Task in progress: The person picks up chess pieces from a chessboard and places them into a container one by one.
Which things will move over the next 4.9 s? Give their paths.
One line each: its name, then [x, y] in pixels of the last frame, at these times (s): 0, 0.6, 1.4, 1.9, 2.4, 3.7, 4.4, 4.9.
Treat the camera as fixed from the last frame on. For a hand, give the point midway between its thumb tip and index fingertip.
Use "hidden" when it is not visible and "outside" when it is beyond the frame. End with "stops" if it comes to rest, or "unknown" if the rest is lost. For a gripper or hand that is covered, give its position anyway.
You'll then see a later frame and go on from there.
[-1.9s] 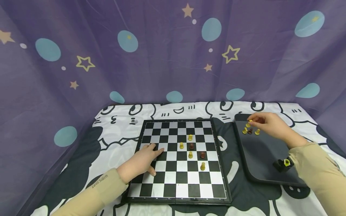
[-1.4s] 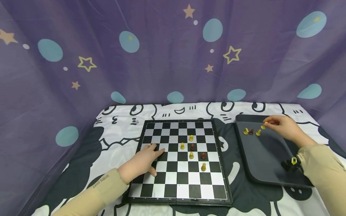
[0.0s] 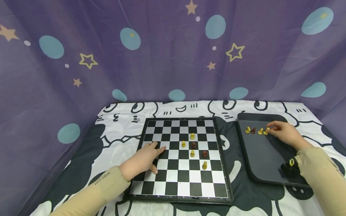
right hand: [262, 129] [266, 127] [253, 128] [239, 130] [221, 135] [199, 157] [199, 155] [198, 154]

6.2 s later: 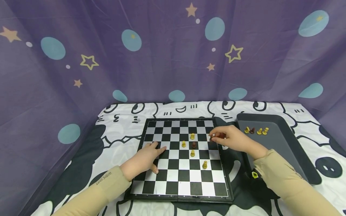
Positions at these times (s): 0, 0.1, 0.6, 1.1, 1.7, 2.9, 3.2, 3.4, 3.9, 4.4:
dark brown chess piece: [212, 139] [215, 137] [232, 130] [257, 120] [274, 123] [273, 132] stops
right hand: [207, 138] [210, 137] [227, 130] [253, 119] [269, 121] [268, 130] [268, 131] [268, 131] [270, 129] [268, 124]

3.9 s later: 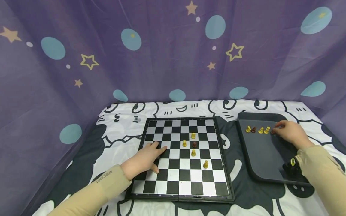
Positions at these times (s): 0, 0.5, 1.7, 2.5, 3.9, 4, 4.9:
yellow chess pawn: [205, 164] [205, 164] [205, 164] [205, 164] [205, 164] [205, 164] [213, 147]
right hand: [271, 128] [269, 123] [226, 133] [200, 151] [199, 165] [199, 165] [208, 147]

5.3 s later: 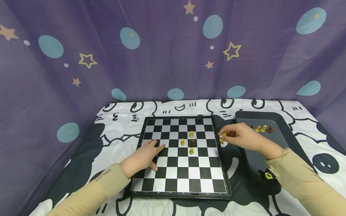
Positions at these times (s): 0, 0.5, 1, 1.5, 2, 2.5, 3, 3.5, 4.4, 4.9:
yellow chess pawn: [223, 138] [236, 132] [247, 126] [247, 130] [245, 133] [247, 135] [248, 134] [248, 134] hidden hidden
right hand: [217, 138] [230, 132] [242, 125] [242, 129] [239, 133] [242, 134] [243, 134] [245, 131] [226, 133] [211, 132]

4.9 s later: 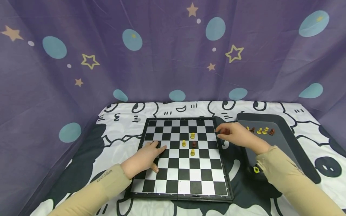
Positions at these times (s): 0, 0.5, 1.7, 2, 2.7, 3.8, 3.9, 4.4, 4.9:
yellow chess piece: [192, 136] [192, 136] [193, 135] [192, 135] [192, 134] [205, 131] [206, 131] [220, 129] [244, 125]
right hand: [213, 134] [203, 130] [187, 135] [187, 136] [187, 134] [200, 131] [202, 131] [215, 130] [239, 126]

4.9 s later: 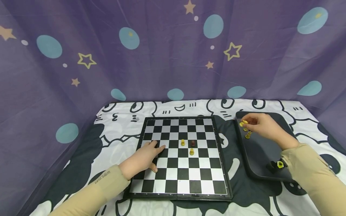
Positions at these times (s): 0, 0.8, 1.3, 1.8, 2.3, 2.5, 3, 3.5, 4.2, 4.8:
yellow chess piece: [243, 124] [258, 131] [256, 134] stops
right hand: [238, 124] [253, 131] [251, 136] [250, 136] [249, 134] [249, 133] [250, 129] [240, 128] [211, 132] [194, 136]

